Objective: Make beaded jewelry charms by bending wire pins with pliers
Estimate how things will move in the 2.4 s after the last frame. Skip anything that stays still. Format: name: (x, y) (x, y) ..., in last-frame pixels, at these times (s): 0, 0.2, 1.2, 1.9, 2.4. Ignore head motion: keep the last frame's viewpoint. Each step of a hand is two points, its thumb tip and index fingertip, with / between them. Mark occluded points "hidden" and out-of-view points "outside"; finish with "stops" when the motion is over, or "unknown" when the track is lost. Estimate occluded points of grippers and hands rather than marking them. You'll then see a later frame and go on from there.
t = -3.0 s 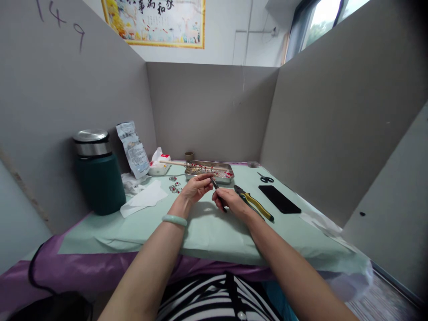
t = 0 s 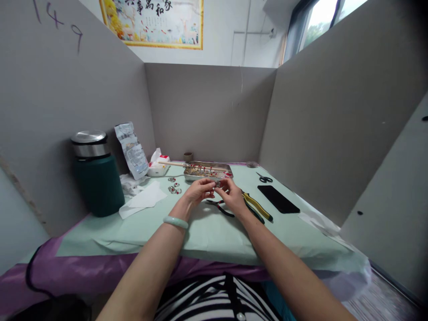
left hand: (217, 185)/(215, 184) (217, 184)/(215, 184) (209, 173)/(217, 175) (203, 169)/(218, 175) (205, 170)/(218, 177)

